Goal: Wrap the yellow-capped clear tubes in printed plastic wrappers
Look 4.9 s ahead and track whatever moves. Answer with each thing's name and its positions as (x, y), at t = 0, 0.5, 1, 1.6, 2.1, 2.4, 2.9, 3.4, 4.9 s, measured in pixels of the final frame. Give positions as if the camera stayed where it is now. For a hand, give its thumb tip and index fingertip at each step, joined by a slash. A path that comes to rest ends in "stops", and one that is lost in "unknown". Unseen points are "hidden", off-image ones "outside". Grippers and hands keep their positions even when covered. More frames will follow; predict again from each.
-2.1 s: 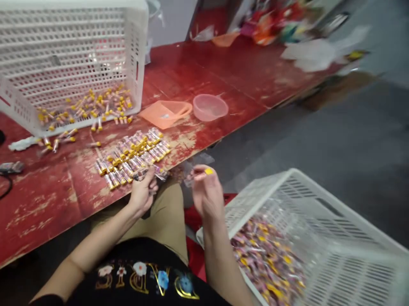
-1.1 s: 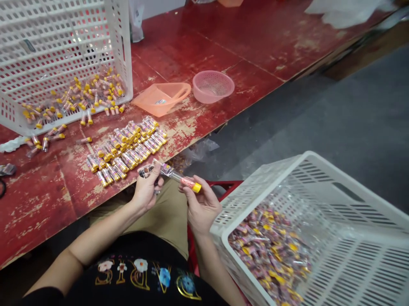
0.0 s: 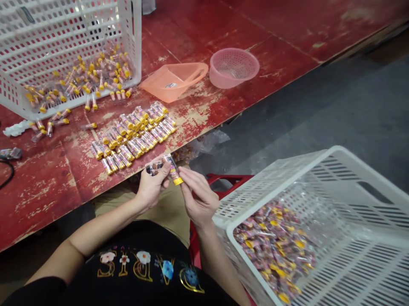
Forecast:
stack of printed plastic wrappers: (155, 167) (152, 170) (149, 168) (139, 170) (110, 171) (100, 163) (144, 160) (137, 164) (144, 171)
yellow-capped clear tube: (173, 170) (164, 169) (159, 166) (158, 113) (151, 102) hidden hidden hidden hidden
yellow-capped clear tube: hidden hidden hidden hidden hidden hidden (175, 157) (200, 167) (161, 174)
left hand: (174, 162)/(168, 171) (170, 164)/(166, 169) (166, 161)/(162, 167) (142, 155)/(144, 151) (114, 161)/(115, 159) (104, 154)/(103, 152) (160, 151)/(151, 151) (146, 151)/(137, 159) (159, 166)/(157, 174)
right hand: (181, 185)/(180, 175) (176, 181)/(175, 175) (172, 178)/(171, 172) (170, 120)/(168, 118) unknown

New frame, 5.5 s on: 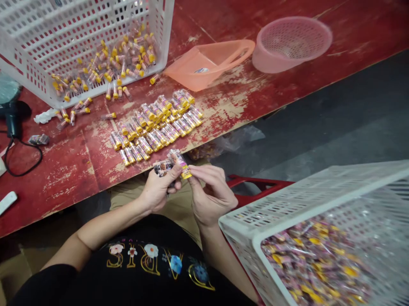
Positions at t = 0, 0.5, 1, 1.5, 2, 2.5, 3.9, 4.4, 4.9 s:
stack of printed plastic wrappers: (164, 168) (138, 176) (106, 163) (127, 159) (134, 160) (144, 155) (166, 148) (155, 141) (166, 137)
yellow-capped clear tube: (181, 165) (167, 133) hidden hidden hidden hidden hidden hidden hidden
yellow-capped clear tube: hidden hidden hidden (161, 152) (184, 154) (185, 151) (260, 152) (212, 155) (196, 144)
left hand: (184, 164)/(180, 173) (143, 166)/(146, 163) (109, 150)/(111, 150) (129, 145)/(131, 149) (148, 145)/(141, 156) (159, 142)/(154, 152) (175, 130)/(170, 137) (177, 128)/(172, 140) (193, 138)/(178, 148)
right hand: (188, 176)/(189, 173) (175, 135)/(172, 133) (106, 92)/(110, 90) (143, 149)/(146, 151) (194, 146)/(181, 148) (201, 154)/(191, 142) (267, 168)/(275, 153) (224, 163)/(235, 148) (209, 162)/(211, 141)

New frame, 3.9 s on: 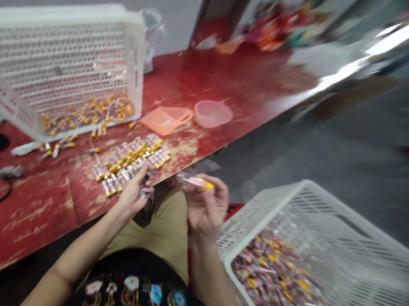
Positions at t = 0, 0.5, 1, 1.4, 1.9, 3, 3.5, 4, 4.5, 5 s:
stack of printed plastic wrappers: (142, 181) (133, 176) (142, 173) (166, 177) (133, 183) (91, 200) (99, 189) (118, 191) (150, 195) (152, 190)
yellow-capped clear tube: (197, 183) (172, 185) (162, 178) (187, 181) (156, 186) hidden hidden hidden hidden hidden
yellow-capped clear tube: (95, 150) (95, 150) (95, 150) (95, 150) (95, 150) (90, 153) (117, 180) (189, 185) hidden hidden
left hand: (148, 168)/(145, 173) (149, 167)/(146, 175) (159, 173)/(151, 181) (194, 186)/(171, 187) (152, 180)/(149, 179) (93, 191)/(95, 188) (106, 174)/(110, 173) unknown
right hand: (202, 193)/(204, 183) (180, 191)/(183, 181) (171, 191)/(168, 176) (194, 194)/(190, 186) (162, 189)/(161, 186) (86, 149)/(87, 146) (100, 184)/(109, 184) (178, 182)/(177, 183) unknown

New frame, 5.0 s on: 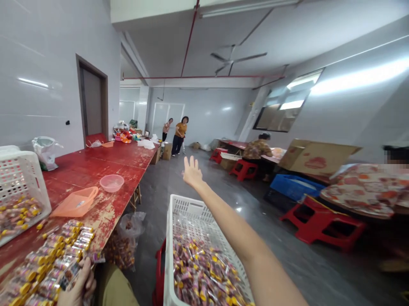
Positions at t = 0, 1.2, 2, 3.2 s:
stack of printed plastic wrappers: (74, 274) (87, 248) (78, 261) (92, 249)
yellow-capped clear tube: hidden (128, 225) (116, 245) (112, 238)
left hand: (95, 257)/(84, 269) (102, 237)/(96, 247) (90, 241)/(90, 253) (108, 239)/(103, 245)
right hand: (185, 170)/(188, 154) (122, 224)/(122, 222) (117, 248)/(117, 233) (119, 251)/(113, 237)

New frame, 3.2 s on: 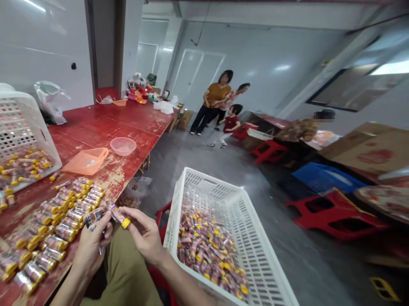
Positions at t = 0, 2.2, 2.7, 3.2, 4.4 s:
stack of printed plastic wrappers: (95, 219) outside hidden hidden (82, 232)
yellow-capped clear tube: hidden (28, 231) (106, 231) (123, 211) (109, 228)
left hand: (113, 213)/(108, 215) (4, 260)/(12, 253) unknown
right hand: (126, 225)/(119, 211) (25, 230)/(45, 218) (87, 236)/(95, 230) (114, 215)/(118, 208) (123, 234)/(119, 224)

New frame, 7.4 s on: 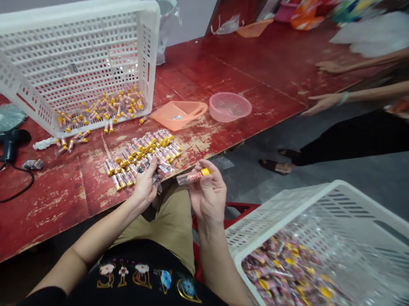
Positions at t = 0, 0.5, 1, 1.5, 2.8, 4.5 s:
stack of printed plastic wrappers: (148, 169) (155, 175) (156, 174) (157, 174) (166, 182) (108, 173)
yellow-capped clear tube: (194, 176) (193, 198) (203, 186) (200, 190) (187, 190) hidden
left hand: (160, 157)/(156, 163) (169, 167)/(162, 170) (170, 165)/(164, 170) (172, 167)/(166, 171) (186, 186)/(179, 177) (114, 163)/(115, 165)
right hand: (206, 174)/(199, 162) (190, 178)/(183, 178) (209, 183)/(206, 176) (203, 192)/(203, 188) (193, 201)/(194, 190) (112, 133)/(113, 132)

